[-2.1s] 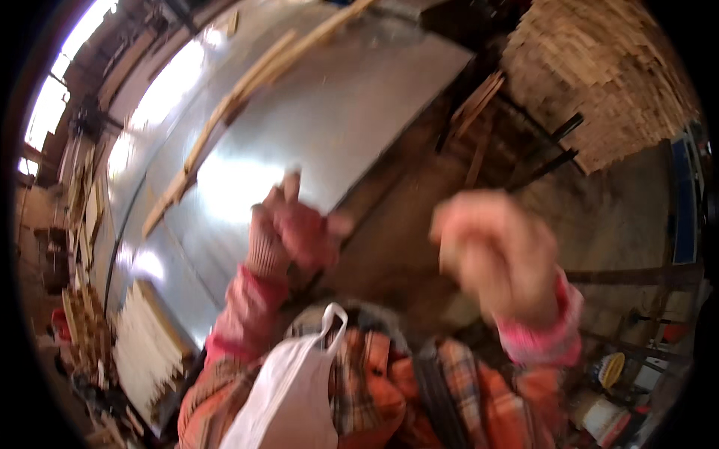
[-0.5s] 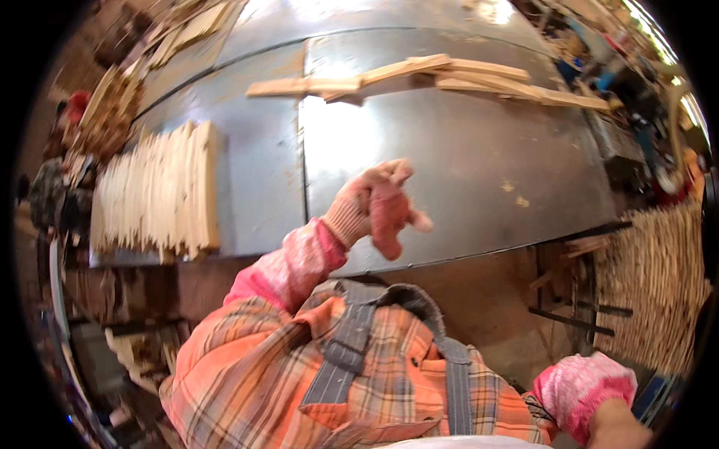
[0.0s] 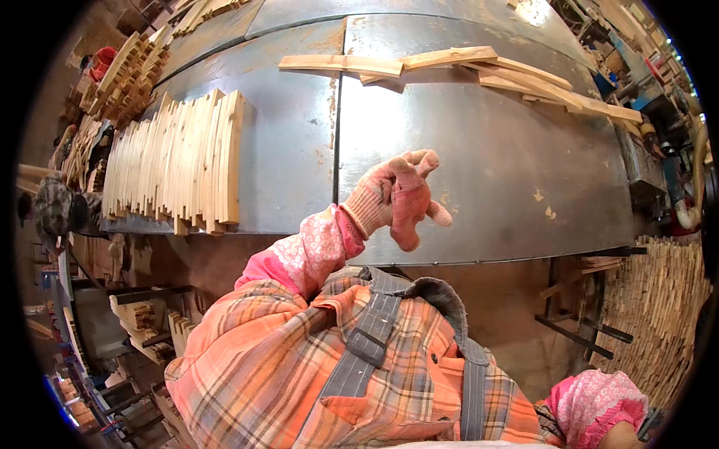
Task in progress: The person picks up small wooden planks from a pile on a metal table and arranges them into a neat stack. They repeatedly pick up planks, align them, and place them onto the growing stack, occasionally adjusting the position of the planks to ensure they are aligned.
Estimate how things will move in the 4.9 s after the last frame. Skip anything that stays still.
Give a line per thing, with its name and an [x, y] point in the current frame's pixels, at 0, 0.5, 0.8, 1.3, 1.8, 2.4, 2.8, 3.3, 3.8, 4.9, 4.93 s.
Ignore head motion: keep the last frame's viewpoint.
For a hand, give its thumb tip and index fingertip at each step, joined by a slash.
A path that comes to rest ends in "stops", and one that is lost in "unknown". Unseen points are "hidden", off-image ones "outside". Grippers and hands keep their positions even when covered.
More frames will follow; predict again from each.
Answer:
left hand: [410, 158]/[424, 154] [408, 159]/[425, 153] [397, 151]/[421, 151] [362, 133]/[378, 117] [382, 179]/[377, 161] [401, 187]/[406, 182] [411, 196]/[416, 188] [442, 195]/[453, 188] [470, 202]/[472, 198] [518, 185]/[521, 183] [520, 184]/[522, 181]
right hand: [520, 316]/[517, 311] [471, 310]/[474, 301] [497, 293]/[504, 276] [440, 221]/[432, 197] [433, 191]/[432, 192] [401, 213]/[394, 212] [404, 181]/[391, 162] [416, 144]/[403, 127] [400, 190]/[386, 170] [564, 124]/[527, 93] [565, 124]/[527, 93]

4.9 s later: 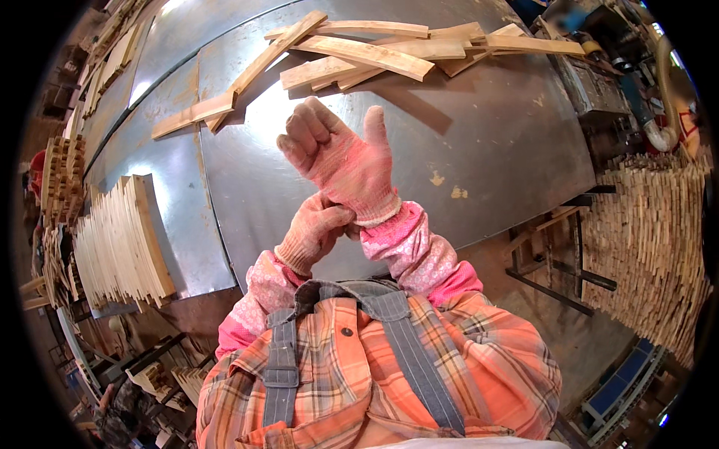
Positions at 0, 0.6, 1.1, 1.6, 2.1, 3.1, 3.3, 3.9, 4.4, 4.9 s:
pale wooden plank: [193, 114] [193, 114] [193, 114] [193, 114] [193, 129] [217, 182] [219, 180] [223, 186] [220, 190] [215, 188]
long wooden planks: [264, 62] [264, 62] [264, 62] [264, 62] [284, 55] [308, 73] [257, 152] [243, 182] [236, 187] hidden
long wooden planks: hidden hidden hidden hidden [362, 65] [362, 65] [362, 65] [368, 64] [281, 143] [244, 164]
left hand: [348, 212]/[357, 203] [407, 171]/[402, 197] [559, 177]/[538, 189] [202, 125]/[204, 134] [201, 117]/[189, 130] [215, 205]/[217, 181] [224, 200]/[224, 178] [252, 198]/[211, 194] [243, 189]/[211, 191] [248, 186]/[207, 189]
right hand: [390, 108]/[309, 100] [394, 85]/[359, 86] [340, 91]/[329, 92] [285, 72]/[277, 58] [278, 60]/[279, 56] [310, 91]/[322, 64] [259, 169]/[266, 149] [391, 57]/[378, 40] [281, 149]/[290, 145] [318, 71]/[316, 55]

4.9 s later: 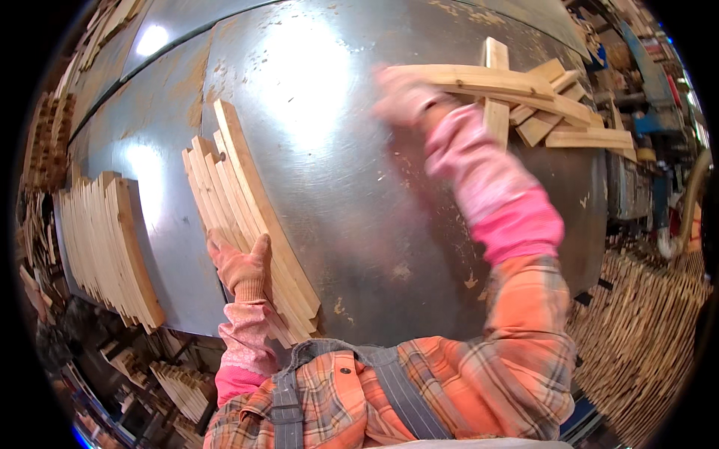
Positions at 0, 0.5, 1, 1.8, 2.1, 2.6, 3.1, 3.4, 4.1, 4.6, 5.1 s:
pair of wooden planks: [477, 81] [403, 116] [316, 210] [305, 253] hidden hidden hidden hidden hidden hidden hidden
bundle of wooden planks: hidden [249, 230] [253, 231] [271, 248] [285, 259] [104, 207] [154, 234] [184, 258] [149, 268] [153, 246] [153, 246]
wooden plank with a knot: [497, 99] [497, 99] [497, 99] [497, 99] [497, 99] [497, 99] [497, 99] [497, 99] [497, 99] [440, 203] [310, 167]
left hand: [263, 240]/[210, 231] [270, 235]/[213, 226] [270, 229]/[214, 222] [246, 219]/[221, 219] [228, 224]/[232, 221] [88, 285]/[70, 256] [95, 267]/[108, 253] [173, 278]/[164, 259] [152, 326]/[139, 314] [205, 333]/[198, 316] [250, 366]/[231, 351]
right hand: [381, 115]/[380, 84] [422, 137]/[432, 119] [306, 197]/[344, 177] [296, 221]/[310, 199] [262, 213]/[275, 198] [113, 239]/[110, 211] [151, 228]/[150, 204] [209, 255]/[204, 235] [173, 294]/[183, 280] [408, 273]/[439, 263] [312, 300]/[309, 277]

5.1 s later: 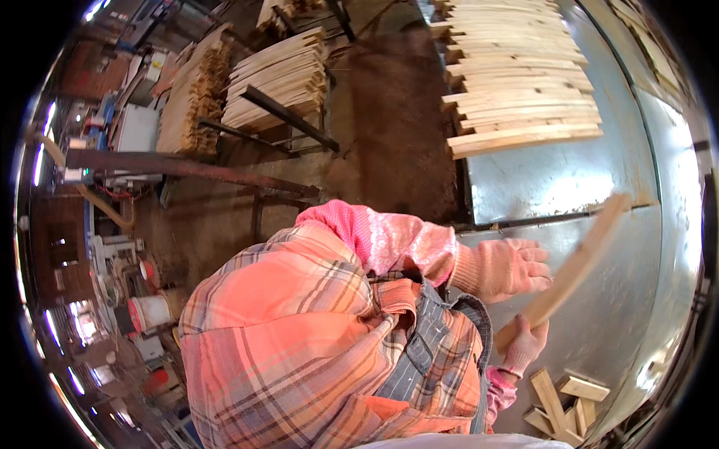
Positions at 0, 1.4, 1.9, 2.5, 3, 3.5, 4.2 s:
narrow wooden plank: [554, 402] [554, 402] [554, 402] [591, 401] [607, 392] [584, 403] [564, 315]
flat wooden plank: [560, 430] [560, 430] [560, 430] [553, 448] outside [538, 432] [527, 435]
left hand: [515, 289]/[546, 281] [269, 32]/[272, 26] [571, 307]/[587, 303] [563, 384]/[578, 372] [597, 390]/[597, 381] [564, 397]/[587, 381] [528, 317]/[551, 286]
right hand: [523, 314]/[534, 307] [445, 227]/[464, 229] [533, 410]/[530, 426] [524, 428]/[523, 429] [506, 438]/[505, 439] [532, 415]/[527, 422] [481, 427]/[488, 425]

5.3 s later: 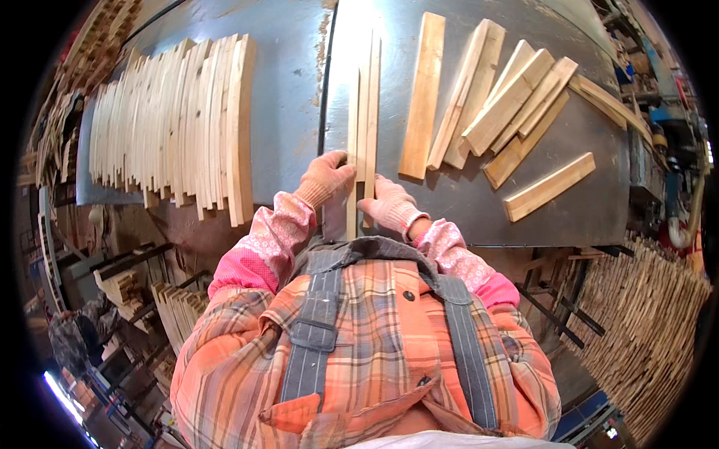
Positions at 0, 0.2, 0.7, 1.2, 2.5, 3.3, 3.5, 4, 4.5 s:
narrow wooden plank: [362, 135] [356, 112] [264, 112] [252, 107] hidden hidden hidden hidden hidden
flat wooden plank: [373, 129] [367, 107] [273, 122] [296, 113] [301, 95] [285, 126] [285, 126] hidden hidden
flat wooden plank: [422, 95] [422, 95] [429, 90] [447, 81] [310, 79] [298, 120] [298, 120] hidden hidden
pale wooden plank: hidden hidden hidden hidden [444, 84] [343, 106] [299, 125] [304, 121] [297, 119]
left hand: [354, 165]/[351, 156] [361, 124]/[341, 107] [263, 129]/[241, 115] [301, 121]/[288, 109] [320, 141]/[285, 116] [275, 211]/[262, 196] [277, 210]/[260, 194] [275, 215]/[264, 195] [284, 211]/[274, 199]
right hand: [361, 203]/[373, 184] [350, 200]/[362, 188] [395, 130]/[425, 111] [423, 117]/[458, 101] [361, 165]/[375, 141] [359, 160]/[360, 144] [313, 166]/[317, 161] [298, 142]/[319, 129] [289, 148]/[312, 133]

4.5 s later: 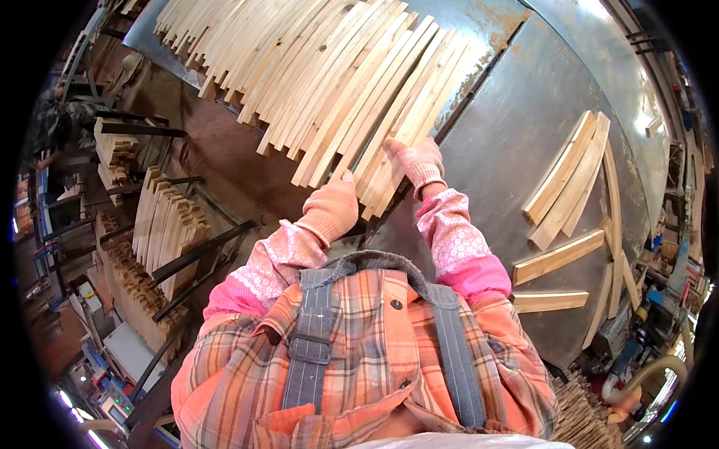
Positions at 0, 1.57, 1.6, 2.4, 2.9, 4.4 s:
pale wooden plank: [384, 112] [386, 106] [375, 109] [163, 262] hidden hidden
pair of narrow wooden planks: hidden hidden hidden hidden [397, 135] [509, 137]
left hand: [350, 198]/[344, 179] [366, 231]/[353, 196] [362, 223]/[354, 189] [156, 242]/[156, 239] [172, 248]/[169, 245] [496, 163]/[478, 140]
right hand: [390, 146]/[413, 144] [376, 175]/[376, 165] [376, 178]/[374, 166] [248, 184]/[249, 160] [304, 205]/[315, 187] [473, 197]/[487, 175]

